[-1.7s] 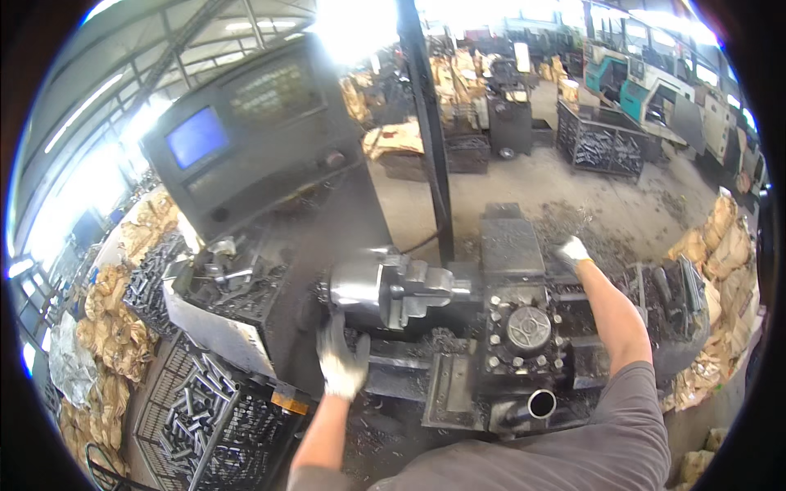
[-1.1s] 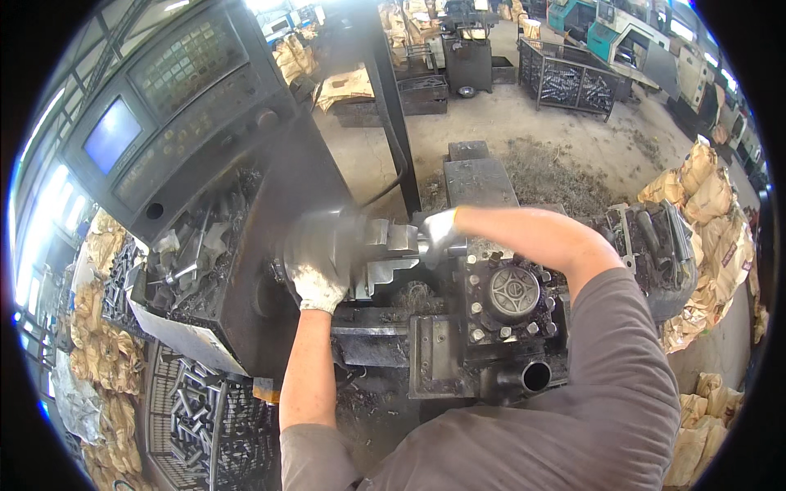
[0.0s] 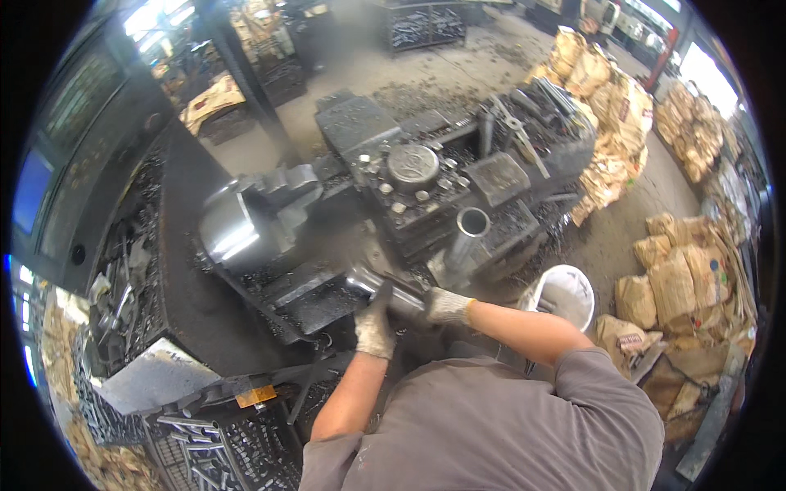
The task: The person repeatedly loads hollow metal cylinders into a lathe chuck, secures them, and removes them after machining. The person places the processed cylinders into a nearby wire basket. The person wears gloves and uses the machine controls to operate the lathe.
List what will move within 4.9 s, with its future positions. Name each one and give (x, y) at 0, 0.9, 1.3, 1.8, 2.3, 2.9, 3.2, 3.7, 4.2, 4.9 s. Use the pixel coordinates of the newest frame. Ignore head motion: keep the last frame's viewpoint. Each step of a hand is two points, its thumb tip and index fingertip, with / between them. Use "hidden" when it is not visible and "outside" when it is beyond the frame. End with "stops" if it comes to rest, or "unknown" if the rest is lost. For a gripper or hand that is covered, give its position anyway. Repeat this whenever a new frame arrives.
flared steel tube: (465, 239) (454, 243) (337, 318) (287, 168) (322, 180) (319, 172) (319, 172) (319, 172) hidden hidden
steel split-sleeve half: (383, 300) (391, 323) (327, 328) (295, 180) hidden hidden hidden hidden hidden hidden
steel split-sleeve half: (392, 286) (398, 282) (386, 271) (290, 161) hidden hidden hidden hidden hidden hidden
left hand: (383, 282)/(380, 276) (367, 295)/(395, 299) (297, 298)/(329, 293) (273, 286)/(262, 262) (286, 415)/(293, 406) (266, 416)/(265, 414) (196, 294)/(173, 280) (200, 184)/(174, 169) outside (637, 424)/(645, 419)
right hand: (406, 326)/(404, 304) (444, 265)/(440, 237) (383, 284)/(386, 268) (333, 180)/(304, 144) (341, 193)/(330, 181) (326, 163)/(321, 148) (410, 298)/(392, 282) (430, 319)/(414, 304) (381, 461)/(369, 459) outside

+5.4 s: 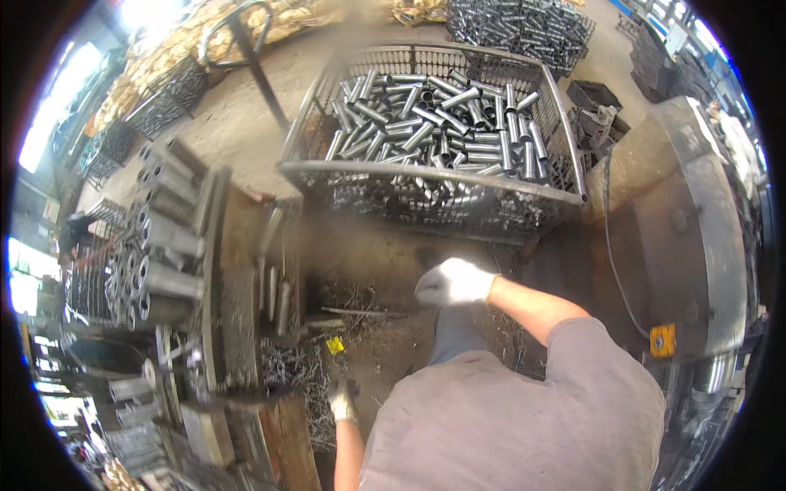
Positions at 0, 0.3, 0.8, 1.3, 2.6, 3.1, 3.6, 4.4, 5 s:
flared steel tube: hidden (444, 167) (433, 176) (358, 147) outside outside outside stops
flared steel tube: hidden hidden hidden (436, 149) outside (256, 485) outside stops
flared steel tube: hidden hidden hidden hidden outside outside outside (195, 478) outside
left hand: (342, 375)/(347, 376) (396, 204)/(393, 197) (392, 165)/(397, 190) (350, 153)/(373, 162) outside outside outside outside outside
right hand: (424, 300)/(421, 294) (444, 171)/(448, 172) (434, 188)/(436, 190) (419, 162)/(421, 164) outside outside/(252, 487) outside (208, 483)/(198, 472) (158, 488)/(149, 487)

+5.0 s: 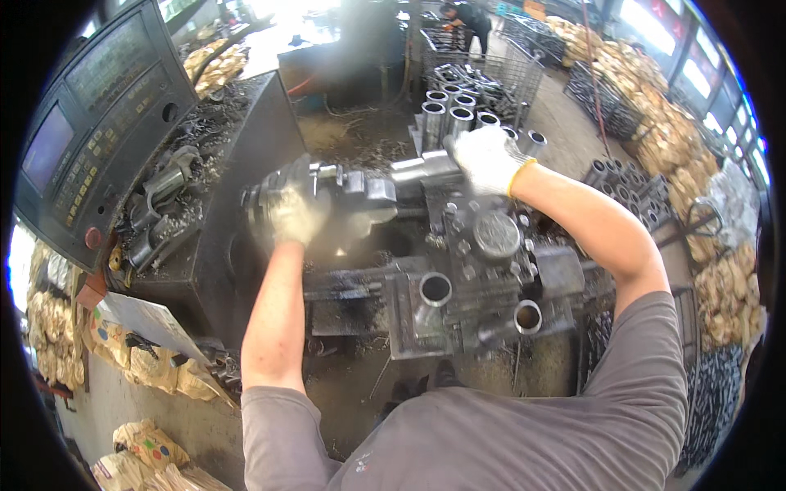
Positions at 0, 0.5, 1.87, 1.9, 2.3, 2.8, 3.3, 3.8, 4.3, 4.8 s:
flared steel tube: (426, 168) (406, 343) (355, 358) (355, 356) (372, 300) (405, 206) (399, 198) (405, 204) stops
steel split-sleeve half: (432, 177) (398, 350) (342, 364) (342, 362) (370, 319) hidden hidden hidden hidden hidden
steel split-sleeve half: (432, 161) (411, 337) (404, 333) (401, 329) (392, 299) hidden hidden hidden hidden hidden
left hand: (321, 189)/(306, 154) (397, 338)/(395, 330) (306, 336)/(347, 330) (306, 336)/(345, 330) (331, 324)/(344, 281) (307, 385)/(312, 387) (235, 387)/(248, 393) (186, 352)/(166, 343) (164, 248)/(145, 221) (364, 468)/(360, 470)
right hand: (469, 174)/(463, 156) (422, 378)/(435, 366) (409, 344)/(413, 334) (404, 343)/(410, 333) (390, 353)/(387, 294) (427, 229)/(429, 215) (406, 225)/(414, 215) (529, 210)/(524, 189) (586, 304)/(586, 284) (503, 340)/(501, 305)

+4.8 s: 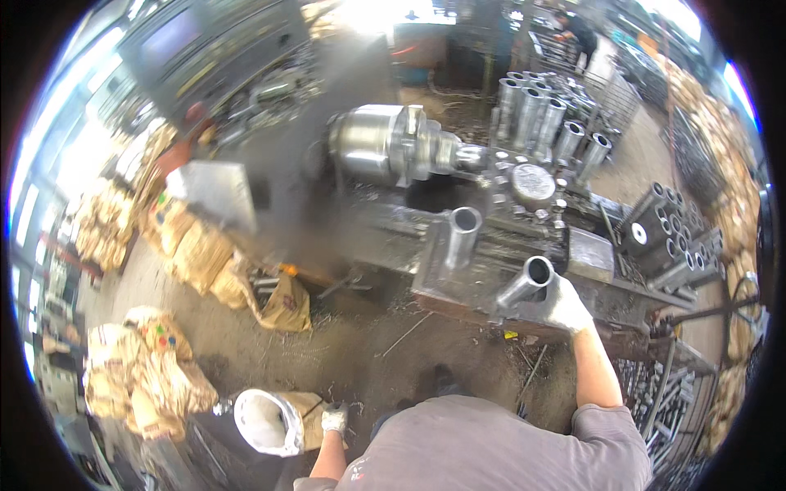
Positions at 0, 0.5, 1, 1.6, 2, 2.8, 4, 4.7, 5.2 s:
flared steel tube: hidden hidden hidden hidden outside outside outside (247, 482) hidden
flared steel tube: (524, 282) (304, 459) outside outside outside outside outside outside outside
left hand: (347, 404)/(342, 406) outside outside outside unknown
right hand: (521, 306)/(530, 273) (316, 464)/(304, 450) outside outside outside outside outside outside/(244, 485) outside

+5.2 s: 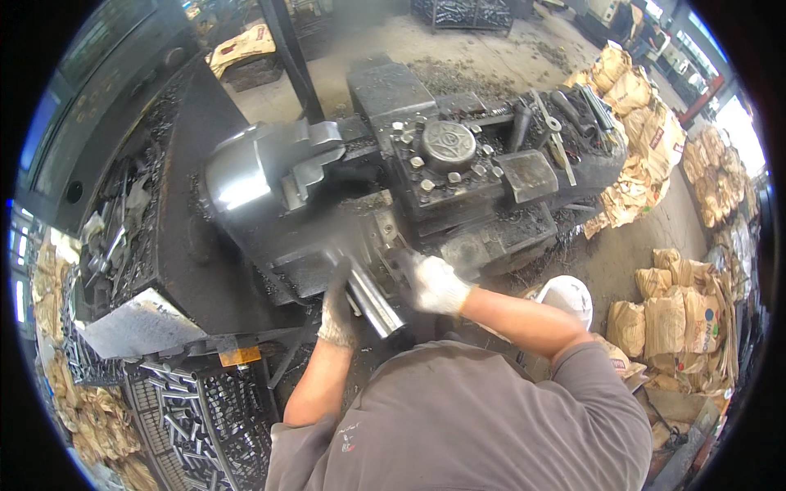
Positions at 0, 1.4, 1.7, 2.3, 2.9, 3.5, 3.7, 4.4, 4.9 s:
flared steel tube: (370, 298) (346, 142) (349, 137) (348, 133) (348, 133) hidden hidden hidden hidden
left hand: (343, 260)/(368, 265) (238, 377)/(253, 371) (244, 373)/(253, 371) (206, 276)/(188, 263) (272, 199)/(266, 194) (525, 475)/(521, 472) (543, 415)/(543, 412) (511, 446)/(510, 436) (512, 464)/(512, 455)
right hand: (399, 287)/(387, 250) (367, 163)/(352, 144) (358, 157)/(354, 146) (371, 298)/(344, 275) (406, 299)/(385, 285) (398, 490)/outside outside (348, 455)/(353, 446) (394, 483)/(397, 475)

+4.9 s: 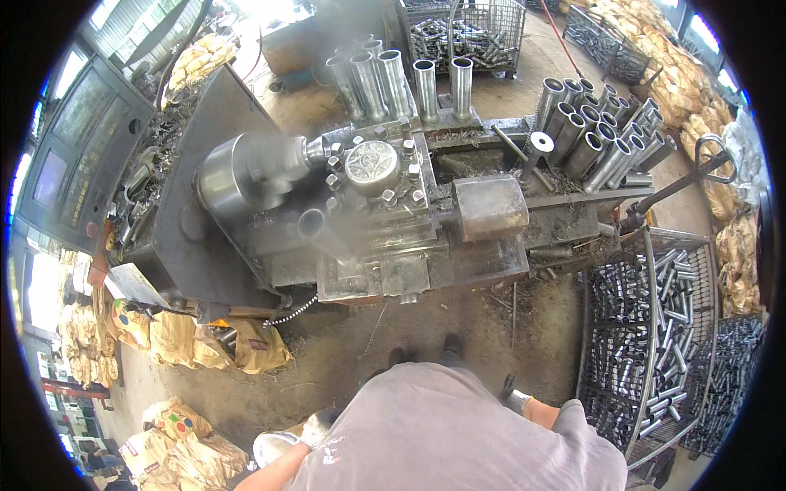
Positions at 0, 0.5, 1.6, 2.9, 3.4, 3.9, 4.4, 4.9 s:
left hand: (349, 423)/(349, 416) (344, 420)/(346, 411) (343, 396)/(347, 395) (348, 410)/(351, 404) (335, 419)/(340, 410) (349, 416)/(354, 414) (362, 397)/(363, 396) (368, 398)/(370, 391)
right hand: (487, 399)/(480, 406) (511, 406)/(505, 412) (497, 439)/(492, 440) (497, 427)/(495, 426) (486, 415)/(488, 417) (505, 398)/(505, 400) (513, 399)/(511, 402) (514, 382)/(518, 384)

